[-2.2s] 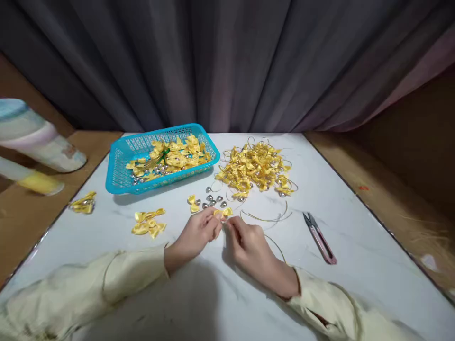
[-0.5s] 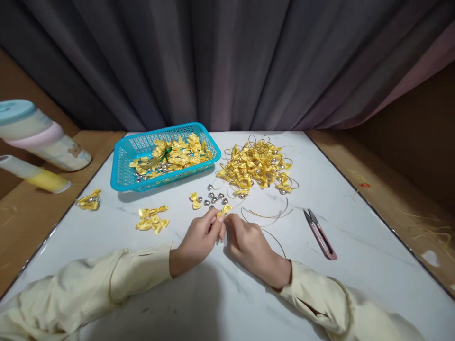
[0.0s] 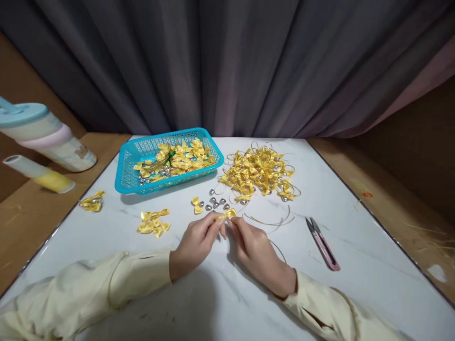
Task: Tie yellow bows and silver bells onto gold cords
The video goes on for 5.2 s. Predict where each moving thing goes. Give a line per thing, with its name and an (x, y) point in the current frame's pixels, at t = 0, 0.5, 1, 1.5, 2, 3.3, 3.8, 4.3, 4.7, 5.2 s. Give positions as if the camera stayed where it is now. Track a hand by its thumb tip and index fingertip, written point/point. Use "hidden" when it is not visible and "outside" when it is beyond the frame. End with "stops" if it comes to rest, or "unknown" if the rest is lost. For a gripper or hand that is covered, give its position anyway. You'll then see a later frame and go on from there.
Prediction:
left hand: (222, 220)/(223, 233) (221, 219)/(222, 234) (225, 226)/(223, 243) (223, 229)/(229, 240) (226, 217)/(231, 213) (225, 226)/(236, 226) (225, 225)/(233, 229) (227, 224)/(233, 233) (225, 221)/(232, 227) (229, 222)/(232, 228)
right hand: (235, 229)/(230, 233) (236, 233)/(235, 243) (242, 238)/(238, 246) (243, 235)/(237, 245) (237, 227)/(236, 235) (233, 233)/(230, 240) (230, 233)/(231, 244) (231, 236)/(230, 248) (228, 230)/(228, 241) (228, 234)/(226, 241)

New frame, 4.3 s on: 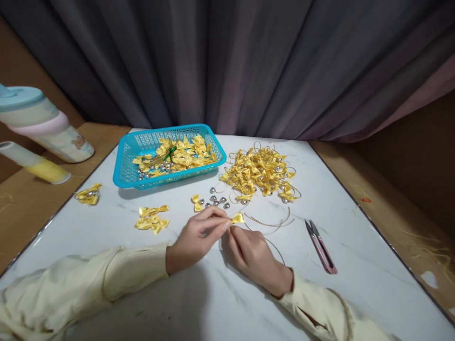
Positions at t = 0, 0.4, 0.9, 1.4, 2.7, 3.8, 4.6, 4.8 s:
yellow satin bow: (233, 220) (231, 217) (230, 217) (231, 218) (230, 212) (234, 223) (239, 235) (237, 236)
needle with yellow thread: hidden hidden hidden hidden hidden (242, 220) (234, 221) (233, 226)
left hand: (228, 223)/(234, 232) (226, 220)/(233, 226) (230, 222)/(233, 227) (231, 220)/(230, 233) (227, 215)/(231, 227) (232, 225)/(233, 236) (236, 234)/(235, 245) (235, 231)/(235, 241)
right hand: (232, 236)/(230, 247) (229, 229)/(228, 240) (229, 234)/(225, 240) (236, 220)/(244, 214) (222, 224)/(230, 248) (243, 215)/(245, 216) (233, 217)/(241, 210) (230, 224)/(246, 238)

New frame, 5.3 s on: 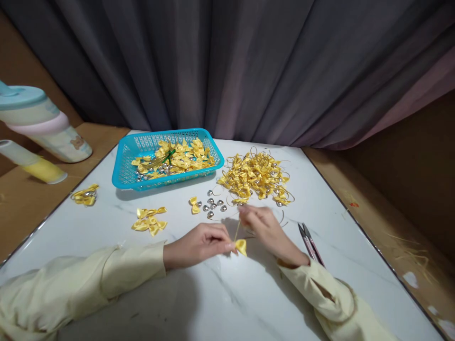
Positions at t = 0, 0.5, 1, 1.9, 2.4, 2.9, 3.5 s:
yellow satin bow: (237, 246) (239, 259) (240, 250) (240, 268) stops
needle with yellow thread: (240, 217) (370, 160) (373, 164) (233, 209) (216, 202) (214, 204) (207, 200)
left hand: (236, 246)/(237, 257) (239, 259)/(240, 268) (239, 247)/(234, 264) (235, 276)/(233, 279) (232, 277)/(229, 277) stops
right hand: (241, 207)/(248, 228) (360, 161)/(366, 177) (362, 163)/(351, 174) (239, 205)/(241, 210) (225, 202)/(224, 211) (225, 204)/(223, 211) (213, 206)/(210, 210)

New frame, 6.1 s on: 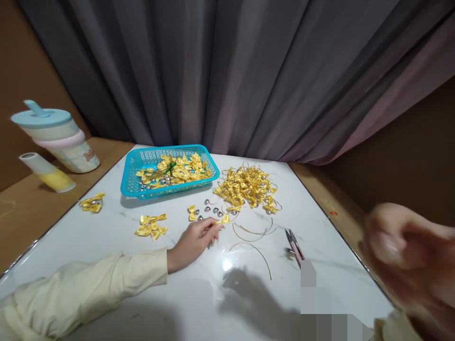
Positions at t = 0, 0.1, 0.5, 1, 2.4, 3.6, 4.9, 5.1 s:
yellow satin bow: (223, 221) (220, 215) (217, 207) (221, 215) (223, 220) stops
needle with yellow thread: hidden (334, 239) (290, 236) (234, 221) (228, 221) (230, 217) (227, 216) (225, 217)
silver bell: hidden (245, 248) (229, 241) (218, 238) hidden (216, 238) stops
left hand: (222, 225)/(221, 234) (219, 220)/(220, 228) (217, 212)/(222, 214) (220, 217)/(220, 221) (220, 220)/(221, 224) stops

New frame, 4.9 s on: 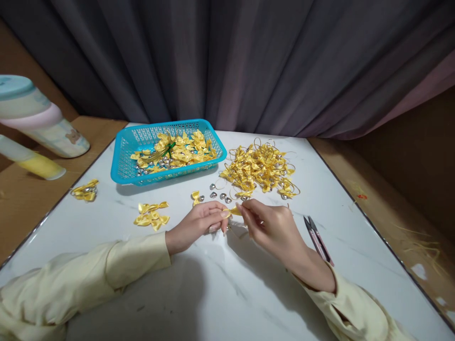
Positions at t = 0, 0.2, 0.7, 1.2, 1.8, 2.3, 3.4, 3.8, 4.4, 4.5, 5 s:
right hand: (244, 208)/(245, 222) (243, 211)/(242, 224) (239, 207)/(238, 215) (236, 213)/(238, 222) (244, 224)/(235, 225) (243, 211)/(250, 222) (240, 211)/(244, 221) (241, 211)/(243, 220) (240, 211)/(245, 221) (241, 211)/(245, 221) (241, 214)/(243, 222)

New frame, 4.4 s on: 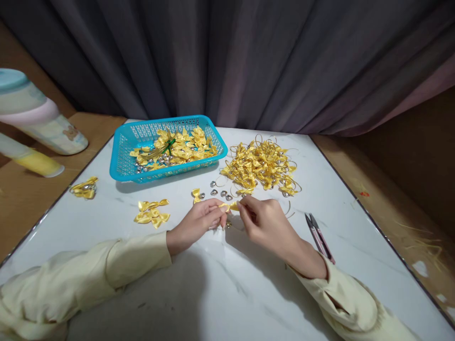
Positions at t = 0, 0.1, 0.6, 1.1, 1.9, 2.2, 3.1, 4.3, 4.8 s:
yellow satin bow: (229, 207) (229, 207) (229, 207) (227, 206) (231, 203) (234, 206) (233, 192) (222, 168) (223, 171)
needle with yellow thread: (237, 205) (237, 205) (235, 205) (231, 205) hidden hidden (258, 184) (290, 173) (293, 174)
silver bell: (228, 225) (228, 225) (229, 224) (228, 225) (227, 226) (227, 227) (230, 214) (214, 184) (219, 182)
left hand: (231, 205)/(229, 217) (231, 205)/(229, 217) (233, 205)/(228, 217) (230, 204)/(230, 213) (227, 205)/(228, 209) (229, 205)/(231, 213) (229, 193)/(234, 201) (213, 171)/(219, 180) (211, 172)/(215, 180)
right hand: (242, 208)/(246, 219) (242, 208)/(247, 219) (242, 212)/(244, 220) (237, 213)/(236, 218) (243, 201)/(238, 199) (231, 212)/(228, 209) (265, 182)/(257, 190) (296, 172)/(290, 178) (302, 175)/(293, 178)

